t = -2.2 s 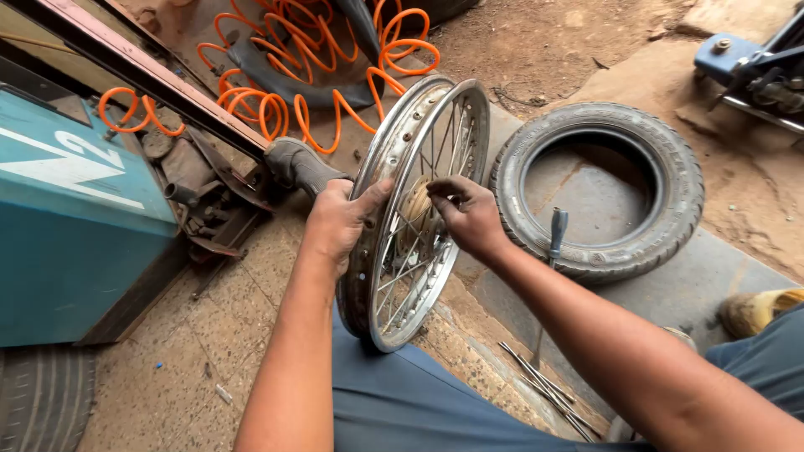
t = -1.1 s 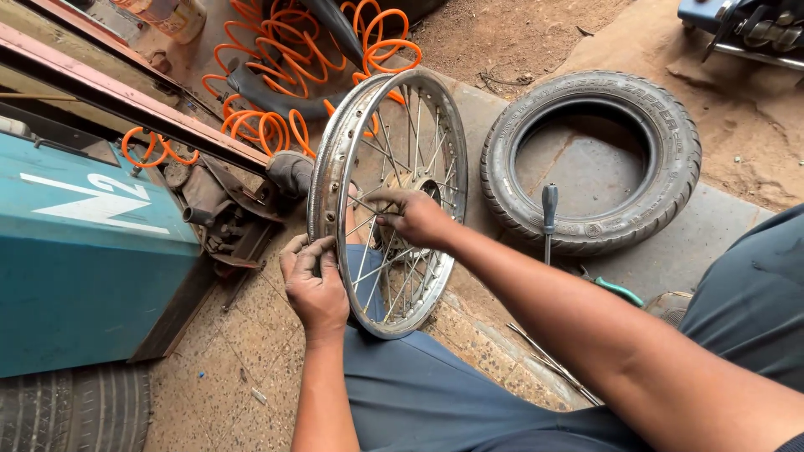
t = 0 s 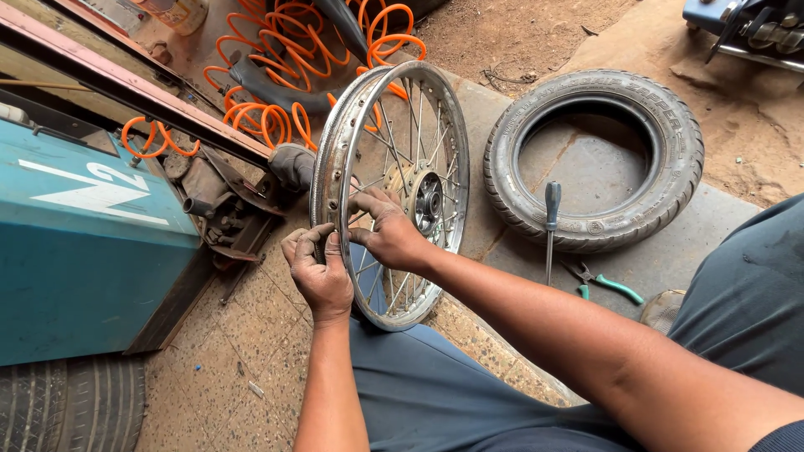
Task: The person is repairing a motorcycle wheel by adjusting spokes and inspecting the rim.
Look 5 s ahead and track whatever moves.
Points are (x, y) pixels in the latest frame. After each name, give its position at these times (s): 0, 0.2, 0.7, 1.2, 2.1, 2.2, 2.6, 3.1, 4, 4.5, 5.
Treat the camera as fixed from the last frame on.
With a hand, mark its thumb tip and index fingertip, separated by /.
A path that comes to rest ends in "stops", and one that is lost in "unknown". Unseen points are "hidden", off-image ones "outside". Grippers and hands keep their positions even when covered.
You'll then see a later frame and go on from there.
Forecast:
left hand: (338, 232)/(332, 227) (338, 233)/(332, 228) (338, 232)/(331, 228) (338, 232)/(332, 228) (334, 234)/(329, 230) (336, 234)/(331, 229) (333, 235)/(329, 231) (334, 235)/(330, 233) (328, 237)/(327, 233) (324, 236)/(321, 230) (335, 213)/(364, 214)
right hand: (345, 238)/(343, 215) (348, 235)/(346, 224) (345, 234)/(340, 221) (339, 237)/(337, 221) (346, 240)/(341, 225) (345, 240)/(337, 225) (341, 243)/(338, 228) (338, 238)/(335, 226) (337, 241)/(335, 226) (342, 239)/(337, 223) (375, 176)/(371, 169)

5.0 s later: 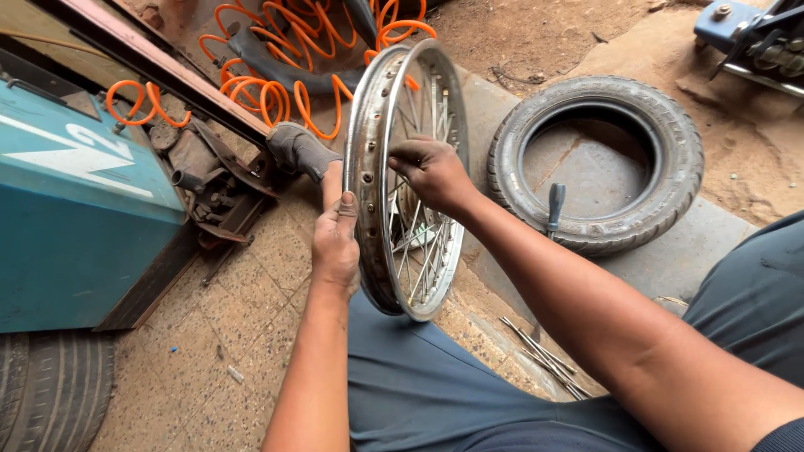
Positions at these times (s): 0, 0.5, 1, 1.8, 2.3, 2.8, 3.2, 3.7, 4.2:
spoked motorcycle wheel: (406, 180) (408, 165) (399, 163) (419, 167) (432, 174) (445, 160) (447, 145) (439, 148) (441, 152)
left hand: (349, 194)/(376, 198) (368, 152)/(381, 172) (338, 91)/(362, 94) (393, 128)/(400, 130) (418, 156)/(431, 164) (399, 161)/(414, 141) (456, 161)/(459, 154) (476, 171)/(483, 144) (482, 174)/(492, 157)
right hand: (390, 161)/(386, 154) (451, 101)/(447, 112) (510, 195)/(517, 194) (564, 274)/(575, 269) (544, 301)/(554, 303) (552, 272)/(561, 277) (474, 72)/(469, 70) (438, 113)/(429, 83) (442, 126)/(432, 101)

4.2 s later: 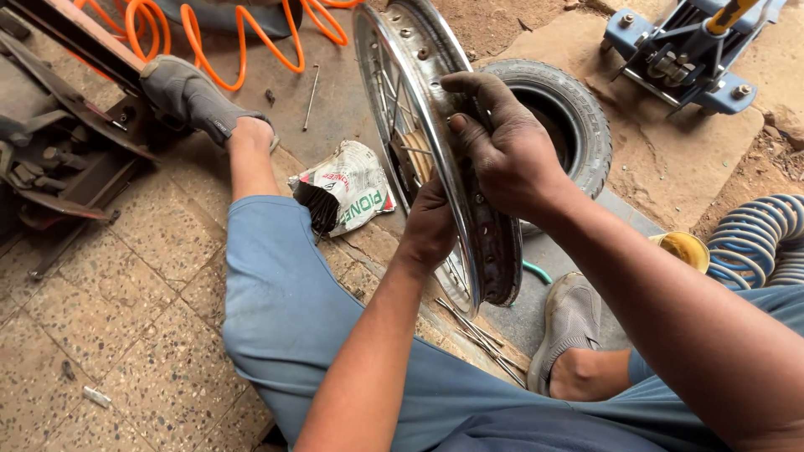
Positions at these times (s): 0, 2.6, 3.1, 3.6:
spoked motorcycle wheel: (436, 153) hidden hidden (471, 135)
left hand: (475, 186)/(486, 168) (368, 408)/(367, 411) (372, 417)/(363, 419) (449, 384)/(447, 366)

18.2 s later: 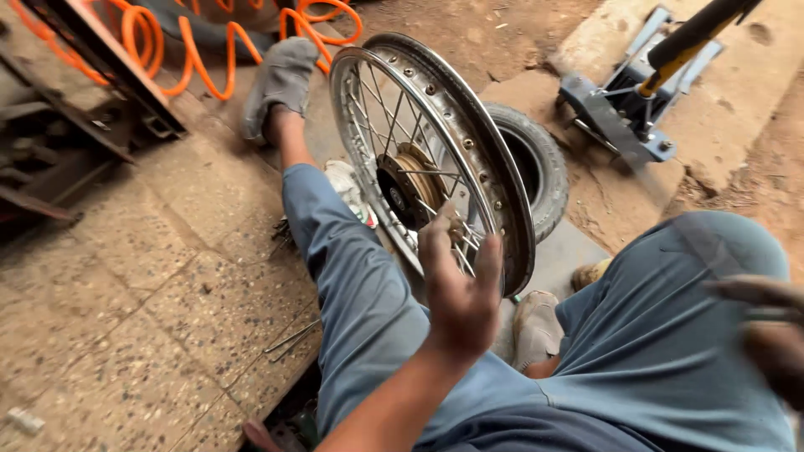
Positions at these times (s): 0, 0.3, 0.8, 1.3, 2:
spoked motorcycle wheel: (431, 166) (446, 186) (453, 182) (453, 169) (460, 161)
long screwdriver with translucent green handle: hidden (278, 361) (263, 414) outside hidden
left hand: (494, 245)/(464, 211) (309, 362)/(321, 344) (260, 450)/(260, 429) (322, 416)/(323, 412) (282, 264)/(281, 257)

